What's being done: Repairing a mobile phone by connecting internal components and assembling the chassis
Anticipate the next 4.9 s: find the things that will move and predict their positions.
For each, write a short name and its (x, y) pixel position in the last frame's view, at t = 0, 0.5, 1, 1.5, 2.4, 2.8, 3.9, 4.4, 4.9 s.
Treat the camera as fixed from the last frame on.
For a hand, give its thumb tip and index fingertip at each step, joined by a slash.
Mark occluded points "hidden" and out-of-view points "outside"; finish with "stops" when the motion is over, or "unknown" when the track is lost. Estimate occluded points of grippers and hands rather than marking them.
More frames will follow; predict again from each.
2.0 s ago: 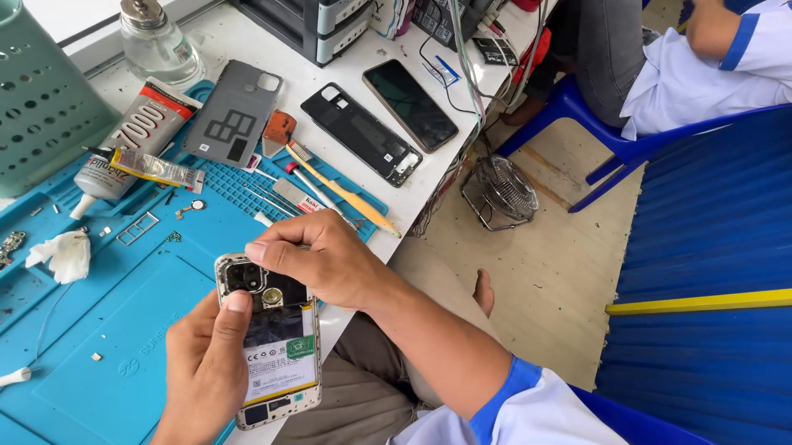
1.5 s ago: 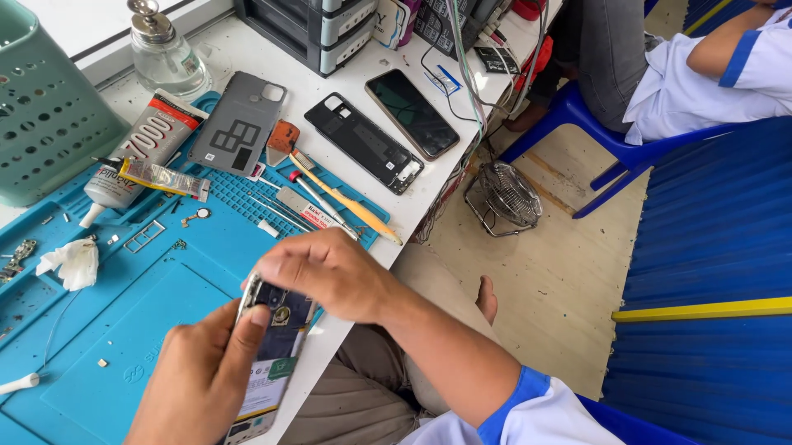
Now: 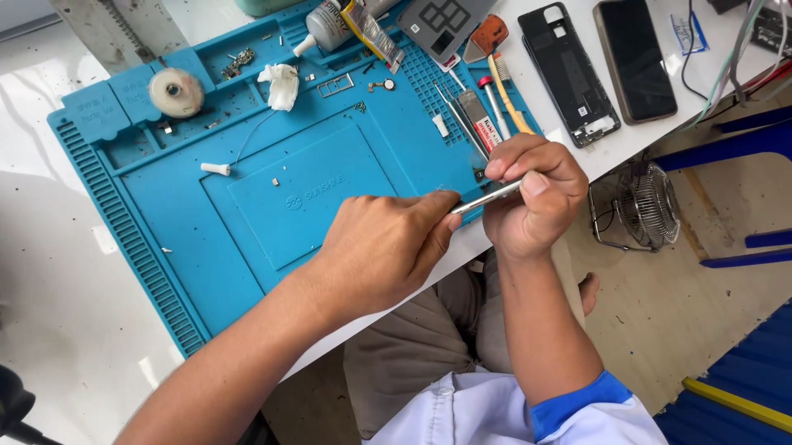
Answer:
opened smartphone with exposed battery: (464, 208) (474, 209) (491, 207) (511, 212) (513, 219) (486, 204) (464, 242) (448, 194) (477, 218)
left hand: (454, 221)/(440, 221) (456, 228)/(447, 221) (461, 233)/(460, 216) (473, 250)/(470, 208) (459, 232)/(467, 212) (429, 209)/(430, 199) (488, 242)/(447, 255) (432, 208)/(434, 138) (456, 218)/(457, 203)
right hand: (524, 181)/(512, 176) (512, 188)/(518, 180) (562, 209)/(570, 196) (589, 208)/(596, 197) (600, 209)/(601, 202) (567, 212)/(573, 207) (461, 264)/(450, 232) (499, 226)/(493, 208) (531, 240)/(513, 180)

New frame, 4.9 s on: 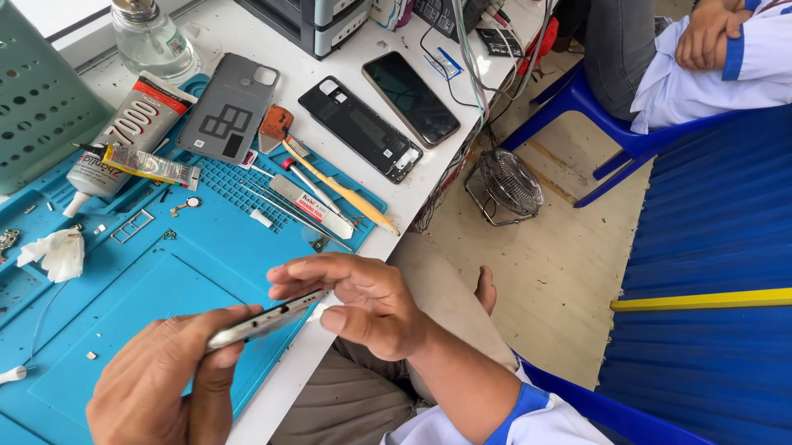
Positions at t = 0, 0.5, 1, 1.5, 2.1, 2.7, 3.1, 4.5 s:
opened smartphone with exposed battery: (266, 321) (281, 324) (246, 320) (241, 317) (292, 326) (281, 300) (269, 308) (249, 315)
left hand: (234, 337)/(246, 313) (258, 341)/(265, 317) (235, 359)/(267, 326) (239, 353)/(266, 325) (302, 344)/(282, 314) (271, 321)/(260, 307) (263, 322)/(258, 312) (265, 318)/(262, 315)
right hand: (326, 316)/(293, 269) (322, 309)/(298, 303) (338, 312)/(315, 275) (335, 322)/(327, 285) (316, 331)/(303, 312) (319, 300)/(322, 271) (306, 291)/(320, 279) (278, 302)/(289, 301)

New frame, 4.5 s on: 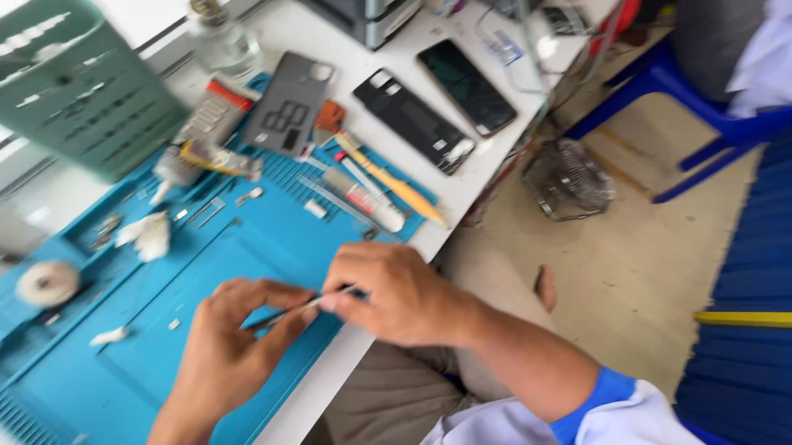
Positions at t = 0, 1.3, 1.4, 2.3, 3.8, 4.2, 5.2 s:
opened smartphone with exposed battery: (297, 308) (310, 313) (314, 307) (311, 301) (232, 285) (248, 306) (305, 297)
left hand: (313, 311)/(310, 307) (302, 326)/(294, 316) (291, 330)/(295, 305) (258, 313)/(296, 295) (261, 313)/(242, 248) (269, 321)/(263, 242) (275, 299)/(267, 245)
right hand: (323, 298)/(334, 297) (342, 307)/(341, 299) (350, 305)/(349, 297) (367, 291)/(348, 282) (305, 357)/(287, 326) (336, 331)/(329, 293) (346, 367)/(305, 299)

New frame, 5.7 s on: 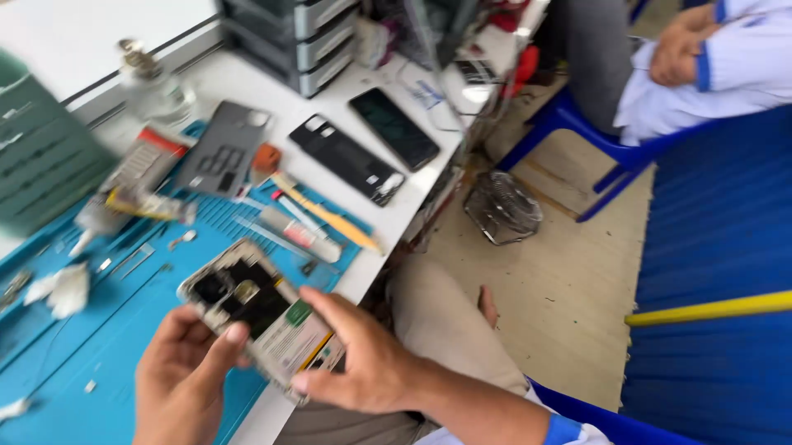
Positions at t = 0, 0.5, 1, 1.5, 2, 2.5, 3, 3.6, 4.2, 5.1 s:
opened smartphone with exposed battery: (265, 319) (270, 323) (281, 314) (278, 317) (271, 322) (269, 326) (267, 323) (274, 327) (267, 333) (264, 343)
left hand: (236, 332)/(218, 316) (272, 340)/(239, 294) (277, 355)/(255, 300) (263, 340)/(264, 349) (264, 335)/(250, 368) (275, 340)/(245, 371) (302, 363)/(252, 360) (261, 343)/(259, 358) (265, 352)/(251, 377) (210, 329)/(246, 355)
right hand: (296, 376)/(304, 285) (298, 399)/(306, 289) (306, 386)/(317, 284) (304, 384)/(314, 287) (298, 392)/(307, 292) (292, 397)/(302, 298) (291, 394)/(297, 298) (286, 397)/(297, 299) (287, 399)/(292, 311) (321, 387)/(270, 341)

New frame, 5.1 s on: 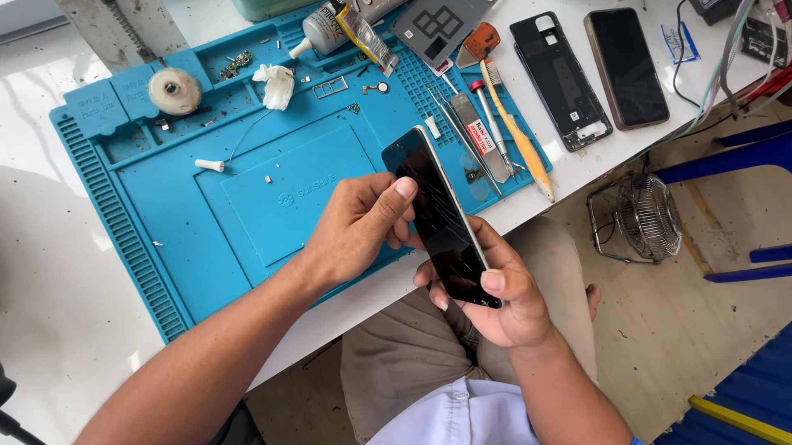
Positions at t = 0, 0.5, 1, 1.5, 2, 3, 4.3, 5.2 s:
opened smartphone with exposed battery: (443, 219) (438, 216) (437, 202) (427, 198) (409, 197) (391, 196) (382, 204) (375, 208)
small round component with flex cable: (379, 88) (379, 88) (379, 88) (379, 88) (379, 88) (379, 88) (379, 88) (373, 103)
left hand: (410, 179)/(416, 220) (413, 180)/(418, 222) (408, 179)/(416, 221) (386, 178)/(402, 215) (318, 109)/(335, 113) (399, 249)/(369, 177) (344, 256)/(342, 215) (359, 267)/(306, 229)
right hand: (485, 287)/(439, 220) (447, 296)/(461, 209) (441, 283)/(460, 206) (459, 269)/(454, 205) (436, 259)/(444, 170) (488, 222)/(502, 189) (459, 224)/(468, 200) (377, 106)/(381, 105)

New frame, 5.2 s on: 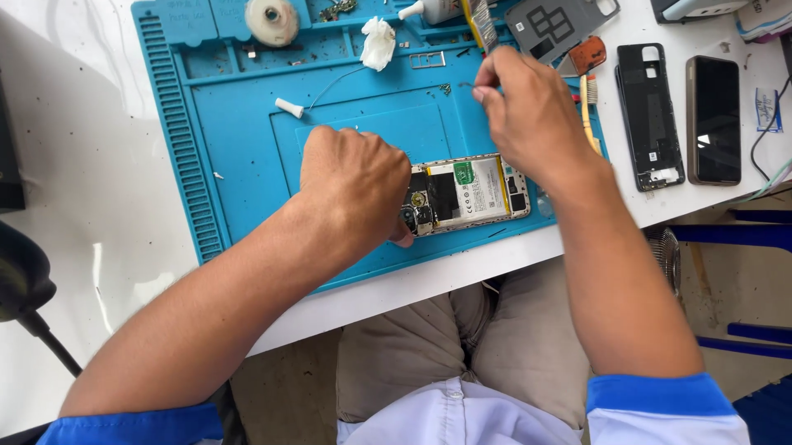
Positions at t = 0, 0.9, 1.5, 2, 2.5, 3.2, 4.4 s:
right hand: (482, 91)/(488, 91) (430, 176)/(424, 186) (431, 178)/(425, 187) (429, 177)/(427, 187) (429, 174)/(428, 184) (426, 173)/(421, 186) (428, 176)/(421, 187)

